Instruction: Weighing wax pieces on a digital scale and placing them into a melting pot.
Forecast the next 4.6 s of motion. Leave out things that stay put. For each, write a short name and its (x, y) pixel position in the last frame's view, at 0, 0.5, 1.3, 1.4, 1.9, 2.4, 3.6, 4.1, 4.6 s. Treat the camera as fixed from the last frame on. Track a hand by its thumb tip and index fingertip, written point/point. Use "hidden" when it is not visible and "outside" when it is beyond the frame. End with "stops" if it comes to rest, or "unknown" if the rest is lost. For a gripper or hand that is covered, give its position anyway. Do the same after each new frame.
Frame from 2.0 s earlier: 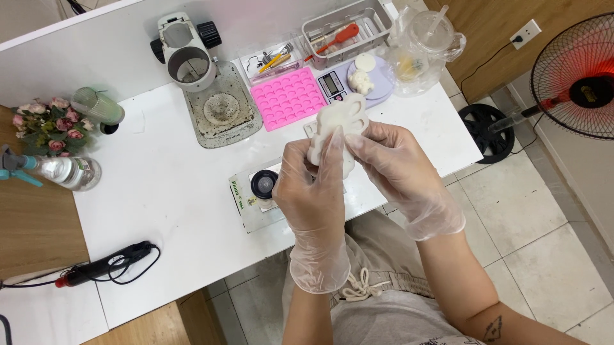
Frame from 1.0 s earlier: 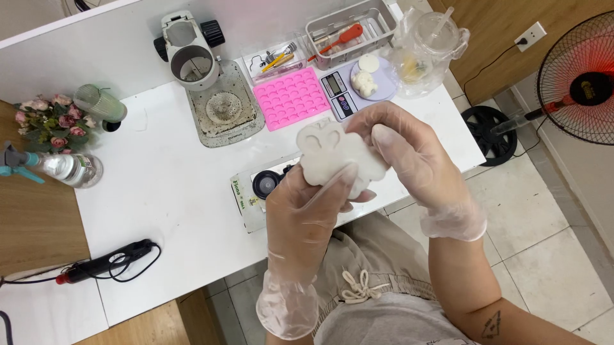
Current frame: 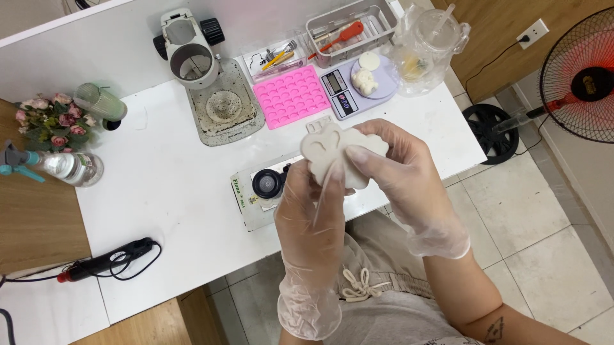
white bunny-shaped silicone mold with wax: (342, 154) (334, 168) (337, 166) (340, 163) (353, 173) (357, 173) (367, 171) stops
left hand: (342, 175)/(336, 156) (338, 185)/(331, 172) (325, 176)/(326, 158) (333, 178)/(327, 158) (345, 153)/(339, 174) (335, 146)/(344, 181) (317, 149)/(344, 170) (315, 152)/(343, 158) (320, 154)/(341, 177)
right hand: (353, 156)/(344, 141) (368, 148)/(354, 138) (356, 173)/(353, 138) (349, 173)/(348, 142) (360, 148)/(346, 152) (357, 139)/(349, 157) (421, 119)/(352, 138) (380, 143)/(340, 147) (360, 156)/(345, 145)

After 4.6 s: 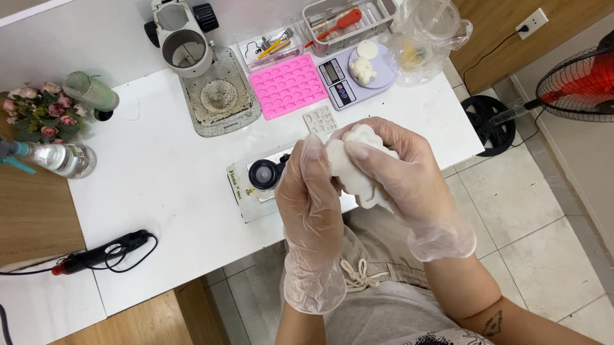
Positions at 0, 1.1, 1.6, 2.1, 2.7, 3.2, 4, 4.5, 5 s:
white bunny-shaped silicone mold with wax: (359, 165) (362, 160) (365, 160) (363, 159) (360, 173) (358, 173) (347, 158) stops
left hand: (313, 149)/(335, 173) (328, 143)/(334, 154) (329, 143)/(337, 154) (324, 143)/(335, 151) (334, 147)/(341, 159) (327, 145)/(337, 159) (330, 144)/(339, 148) (330, 144)/(338, 149) (325, 139)/(333, 147)
right hand: (355, 150)/(340, 139) (364, 145)/(353, 140) (367, 145)/(356, 141) (362, 144)/(351, 140) (362, 141)/(354, 139) (358, 138)/(350, 141) (354, 130)/(348, 140) (367, 130)/(359, 143) (377, 126)/(357, 137)

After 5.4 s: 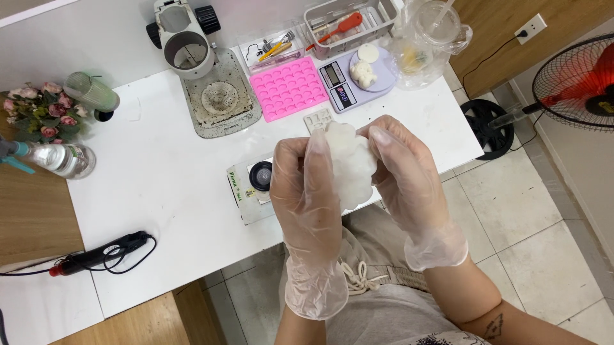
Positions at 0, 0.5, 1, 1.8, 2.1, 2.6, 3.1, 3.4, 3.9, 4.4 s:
white bunny-shaped silicone mold with wax: (349, 165) (361, 170) (441, 170) (449, 157) (428, 138) (361, 142) (356, 168) (357, 179) (350, 177) (349, 185)
left hand: (324, 140)/(335, 157) (340, 146)/(347, 164) (407, 132)/(413, 153) (420, 116)/(430, 126) (402, 130)/(398, 106) (382, 156)/(361, 129) (363, 176)/(355, 149) (364, 172)/(355, 158) (357, 171)/(353, 150) (364, 182)/(358, 151)
right hand: (376, 133)/(359, 144) (395, 135)/(374, 148) (498, 136)/(468, 146) (514, 115)/(470, 128) (485, 112)/(457, 112) (407, 121)/(404, 97) (383, 151)/(385, 155) (380, 149)/(371, 153) (369, 151)/(363, 156) (368, 151)/(367, 168)

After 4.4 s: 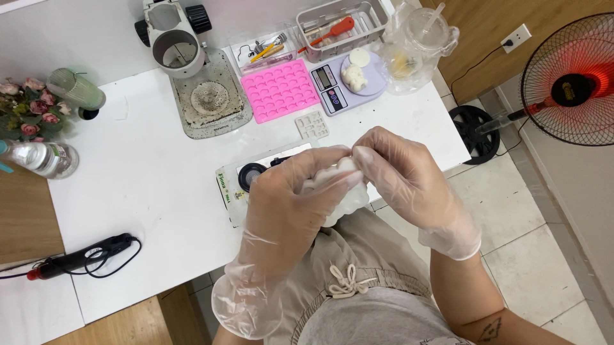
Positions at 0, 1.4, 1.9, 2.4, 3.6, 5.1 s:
white bunny-shaped silicone mold with wax: (340, 189) (338, 182) (340, 177) (344, 176) (330, 164) (337, 178)
left hand: (354, 187)/(348, 155) (334, 176)/(337, 167) (339, 162)/(342, 160) (343, 163)/(346, 163) (317, 151)/(318, 150) (320, 170)/(321, 162)
right hand: (359, 156)/(358, 172) (363, 146)/(354, 157) (366, 142)/(356, 154) (373, 138)/(357, 154) (348, 157)/(342, 152) (354, 159)/(344, 150)

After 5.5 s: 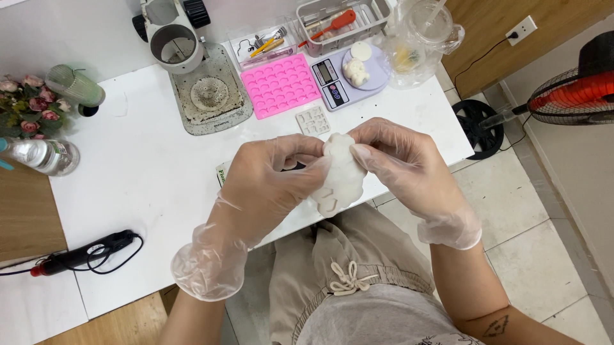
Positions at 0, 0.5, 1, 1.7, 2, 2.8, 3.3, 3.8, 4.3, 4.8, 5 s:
white bunny-shaped silicone mold with wax: (340, 174) (341, 177) (340, 177) (339, 143) (341, 140) (339, 142) (341, 144) (350, 149) (337, 154) (290, 168) (250, 183)
left hand: (327, 169)/(328, 159) (326, 170)/(329, 154) (326, 165)/(329, 162) (313, 121)/(319, 137) (318, 122)/(321, 139) (311, 118)/(317, 139) (308, 119)/(321, 142) (316, 123)/(328, 147) (302, 130)/(318, 150) (245, 145)/(269, 165) (214, 184)/(232, 173)
right hand: (355, 155)/(345, 147) (355, 154)/(344, 148) (355, 153)/(340, 148) (339, 143)/(329, 132) (334, 137)/(334, 128) (337, 134)/(334, 138) (342, 136)/(342, 147) (347, 137)/(348, 147) (335, 139)/(334, 149) (287, 151)/(286, 157) (248, 173)/(246, 165)

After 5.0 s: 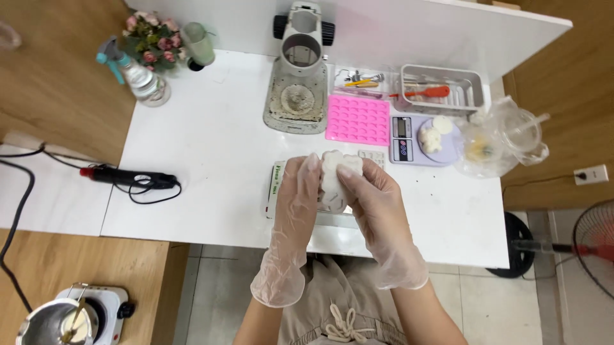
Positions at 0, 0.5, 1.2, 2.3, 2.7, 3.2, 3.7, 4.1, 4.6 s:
white bunny-shaped silicone mold with wax: (337, 179) (211, 229) (100, 340) (123, 335) (125, 337) (106, 340) (94, 341) (97, 337) (95, 344)
left hand: (312, 165)/(322, 165) (218, 234)/(211, 225) (124, 333)/(116, 327) (130, 340)/(125, 323) outside/(124, 329) (113, 339)/(116, 325) outside/(96, 335) (97, 343)/(98, 332) outside/(98, 338)
right hand: (343, 169)/(340, 163) (208, 222)/(189, 195) (99, 340)/(76, 334) (122, 328)/(117, 321) (122, 325)/(125, 317) (91, 326)/(104, 324) (90, 316)/(86, 305) (110, 308)/(100, 307) (98, 312)/(91, 308)

